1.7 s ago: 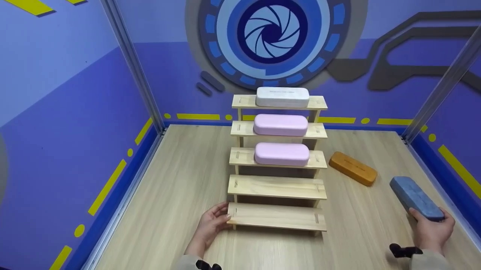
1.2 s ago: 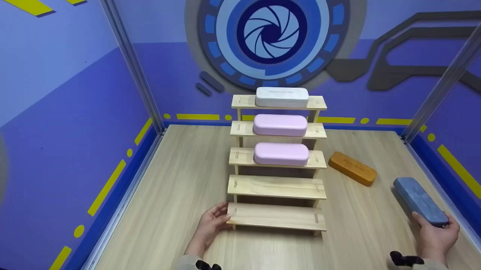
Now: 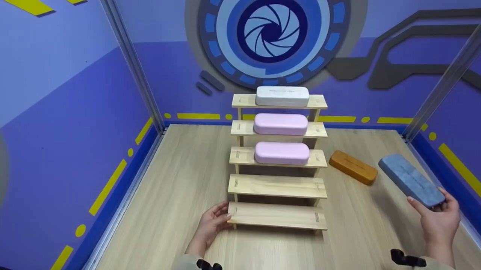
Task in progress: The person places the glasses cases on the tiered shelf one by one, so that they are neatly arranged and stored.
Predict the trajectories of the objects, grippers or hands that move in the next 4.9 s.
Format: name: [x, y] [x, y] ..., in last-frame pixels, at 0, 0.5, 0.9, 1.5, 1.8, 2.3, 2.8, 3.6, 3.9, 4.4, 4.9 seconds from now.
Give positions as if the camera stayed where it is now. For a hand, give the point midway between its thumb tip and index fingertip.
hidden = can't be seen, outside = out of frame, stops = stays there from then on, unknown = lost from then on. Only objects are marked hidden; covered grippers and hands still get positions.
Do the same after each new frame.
blue glasses case: [411, 180] [391, 174] [367, 175] [334, 177] [318, 177] [293, 181] [282, 182] stops
right hand: [426, 195] [406, 189] [385, 188] [352, 187] [337, 186] [310, 186] [298, 187] [298, 186] [298, 186] [299, 186] [303, 185]

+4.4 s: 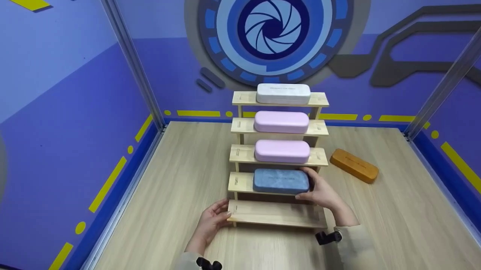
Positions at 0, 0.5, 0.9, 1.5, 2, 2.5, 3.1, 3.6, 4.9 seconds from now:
right hand: [300, 184] [304, 184] [314, 185] [341, 184] [360, 177] [373, 164] [371, 164] [371, 172] [364, 172]

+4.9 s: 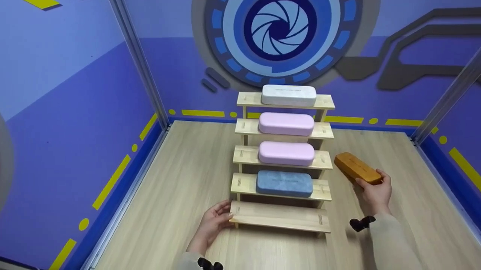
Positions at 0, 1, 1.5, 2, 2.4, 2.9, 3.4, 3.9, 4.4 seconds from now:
orange glasses case: [358, 169] [368, 171] [366, 178] [365, 183] [347, 188] [317, 200] [291, 212] [283, 214] hidden
right hand: [369, 176] [382, 183] [381, 191] [381, 197] [367, 201] [338, 209] [312, 216] [302, 217] unknown

